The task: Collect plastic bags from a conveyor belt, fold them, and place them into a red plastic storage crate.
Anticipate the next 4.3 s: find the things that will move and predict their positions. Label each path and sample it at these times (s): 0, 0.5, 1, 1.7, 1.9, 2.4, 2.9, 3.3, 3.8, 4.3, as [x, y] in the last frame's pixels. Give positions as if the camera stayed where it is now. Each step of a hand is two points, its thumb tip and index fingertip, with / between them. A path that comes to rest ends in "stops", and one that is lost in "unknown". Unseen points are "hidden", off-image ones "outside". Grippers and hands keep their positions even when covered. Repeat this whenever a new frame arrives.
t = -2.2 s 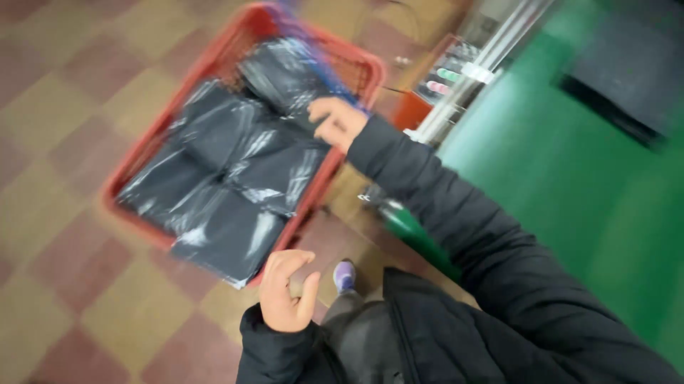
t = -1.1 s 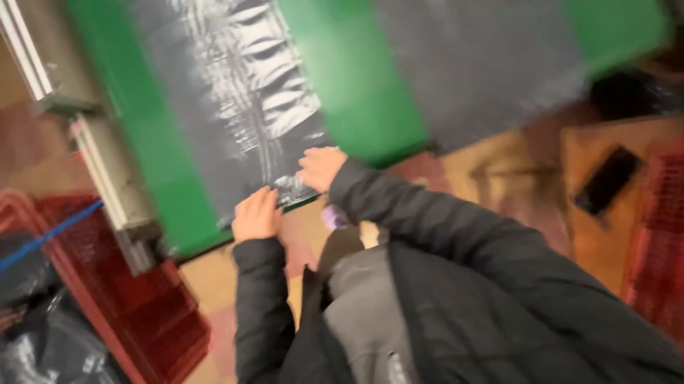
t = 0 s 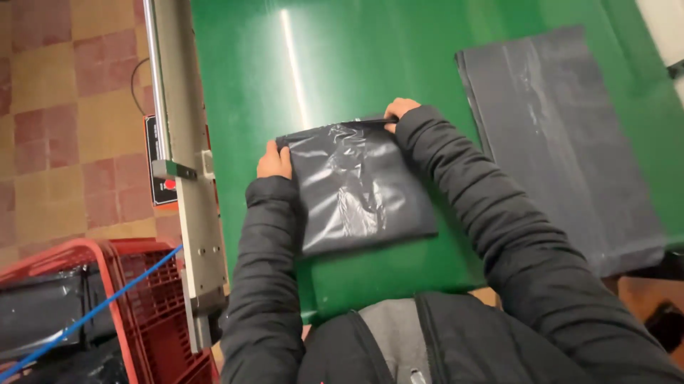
glossy black plastic bag: [358, 187] [348, 160] [349, 167] [392, 178] [402, 177] [418, 187] [346, 211] stops
dark gray plastic bag: [561, 149] [561, 149] [561, 149] [561, 149] [561, 149] [561, 149] [526, 131] [493, 144] [452, 144] [445, 129]
left hand: [287, 145]/[276, 142] [337, 163]/[330, 146] [278, 178]/[294, 167] [380, 218]/[381, 212] [358, 184]/[360, 181] [395, 179]/[374, 179] [522, 248]/[542, 234] [499, 260]/[502, 248] [390, 118]/[379, 116] [416, 111]/[407, 105]
right hand: [387, 126]/[389, 116] [376, 114]/[377, 102] [410, 183]/[404, 179] [382, 240]/[368, 223] [407, 221]/[402, 208] [439, 215]/[434, 213] [586, 237]/[592, 204] [624, 236]/[612, 220] [476, 74]/[474, 57] [464, 61]/[460, 50]

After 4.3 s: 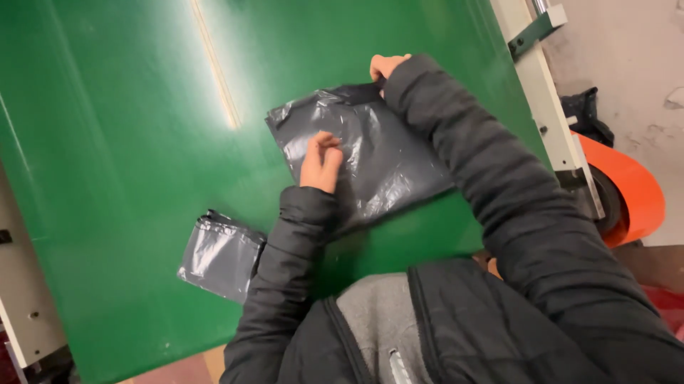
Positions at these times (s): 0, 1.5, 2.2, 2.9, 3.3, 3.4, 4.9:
glossy black plastic bag: [222, 256] [222, 256] [199, 257] [244, 233] [233, 282] [256, 304] hidden
dark gray plastic bag: [363, 158] [430, 161] [239, 172] [293, 190] [252, 256] [273, 271] outside
left hand: [326, 146]/[320, 133] [402, 162]/[379, 157] [173, 199]/[158, 183] [225, 202]/[223, 189] [234, 272]/[226, 246] [253, 296]/[242, 268] outside
right hand: [385, 91]/[381, 78] [445, 195]/[448, 187] [235, 220]/[235, 187] [264, 225]/[278, 178] [260, 270]/[266, 241] [290, 286]/[300, 256] outside

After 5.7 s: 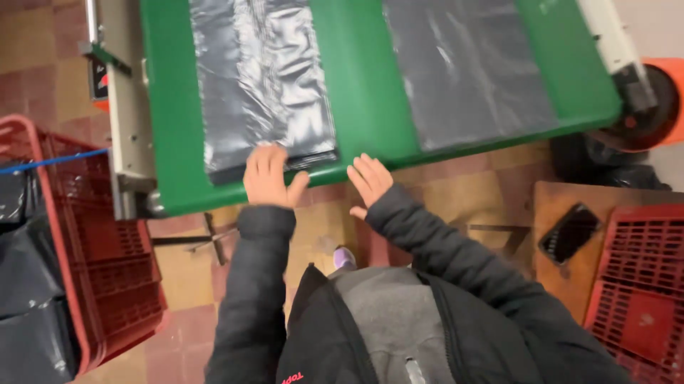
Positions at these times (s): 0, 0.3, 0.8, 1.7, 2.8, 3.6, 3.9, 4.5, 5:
glossy black plastic bag: [262, 80] [254, 99] [259, 116] [281, 192] [286, 170] [292, 197] [316, 215] [329, 217] [267, 244]
dark gray plastic bag: [468, 64] [468, 64] [468, 64] [468, 64] [468, 64] [468, 64] [468, 64] [468, 64] [443, 139]
left hand: [308, 175]/[286, 152] [272, 184]/[251, 146] [232, 211]/[235, 193] [211, 128]/[206, 126] [181, 140]/[210, 141] [256, 219]/[250, 190] [284, 224]/[287, 222] [306, 189]/[287, 195] [461, 236]/[475, 212]
right hand: [352, 214]/[349, 171] [300, 192]/[285, 151] [303, 187]/[287, 174] [279, 110]/[279, 91] [316, 149]/[308, 148] [307, 170]/[311, 135] [307, 243]/[287, 226] [366, 222]/[365, 228] [497, 229]/[489, 227]

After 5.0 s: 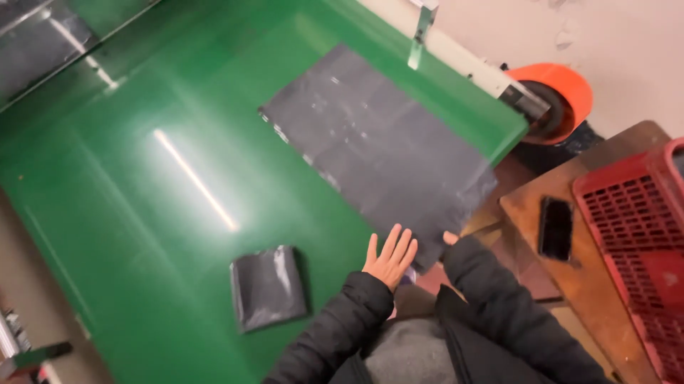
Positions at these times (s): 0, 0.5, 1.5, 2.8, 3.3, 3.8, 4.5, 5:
glossy black plastic bag: [267, 288] [267, 288] [267, 288] [267, 288] [267, 288] [191, 151] [232, 165] [388, 218]
dark gray plastic bag: [379, 155] [315, 36] [247, 36] [338, 63] [335, 89] [198, 129] [184, 143] [476, 263]
left hand: [402, 262]/[412, 238] [340, 219]/[346, 213] [262, 98]/[248, 92] [345, 139]/[349, 147] [335, 108]/[322, 107] [215, 143]/[203, 137] [211, 155]/[196, 154] [393, 217]/[408, 205]
right hand: [446, 232]/[439, 230] [476, 182]/[475, 158] [329, 62]/[330, 51] [360, 175]/[352, 168] [379, 137]/[381, 133] [280, 145]/[281, 117] [242, 165]/[250, 123] [429, 234]/[433, 204]

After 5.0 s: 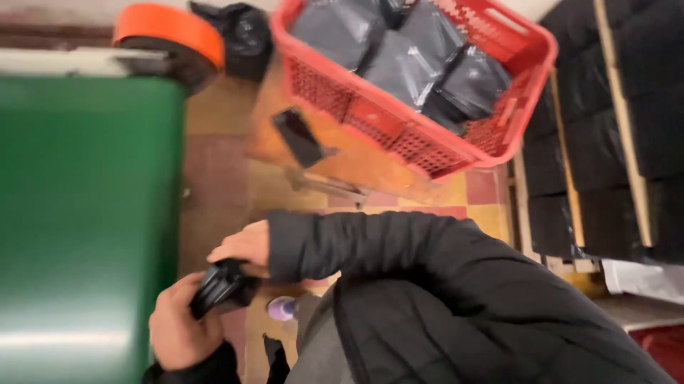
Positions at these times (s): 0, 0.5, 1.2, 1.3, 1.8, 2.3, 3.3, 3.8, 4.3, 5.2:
glossy black plastic bag: [222, 290] [481, 8] hidden hidden hidden hidden hidden hidden hidden hidden
dark gray plastic bag: [228, 284] outside [426, 6] [419, 10] hidden hidden hidden hidden hidden hidden
left hand: [207, 296]/[196, 279] [337, 171]/[327, 151] [307, 187]/[290, 171] [306, 195]/[290, 178] [303, 251]/[283, 241] outside outside outside outside outside
right hand: [245, 267]/[210, 254] [503, 7]/outside [434, 16]/outside [419, 32]/outside [337, 59]/[323, 43] [237, 365]/[184, 366] outside outside outside outside

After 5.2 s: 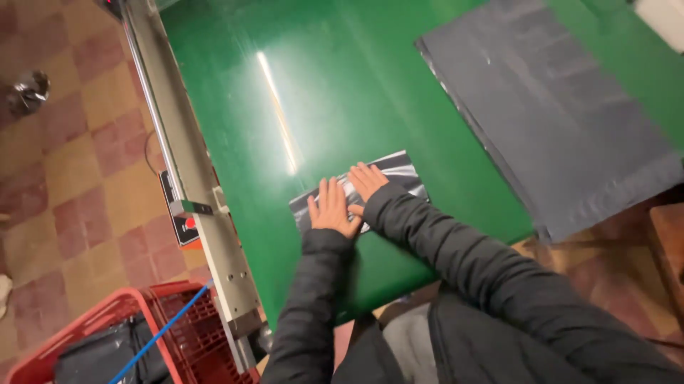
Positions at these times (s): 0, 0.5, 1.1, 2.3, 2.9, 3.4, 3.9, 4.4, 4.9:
glossy black plastic bag: [358, 194] [379, 238] [403, 221] [293, 247] stops
dark gray plastic bag: [547, 115] [547, 115] [547, 115] [434, 143] [422, 145] [416, 149] [446, 121] [478, 140] [504, 120]
left hand: [361, 215]/[339, 184] [376, 292]/[377, 286] [390, 218]/[375, 228] [398, 181]/[399, 180] [347, 113]/[337, 114] [330, 133]/[369, 122] [418, 160]/[412, 146] [447, 132]/[457, 143] [459, 111]/[449, 110]
right hand: [352, 202]/[350, 166] [386, 287]/[367, 269] [432, 224]/[435, 219] [551, 117]/[555, 96] [419, 62]/[416, 38] [444, 81]/[440, 74] [500, 119]/[493, 112] [492, 188]/[478, 178] [539, 166]/[537, 145]

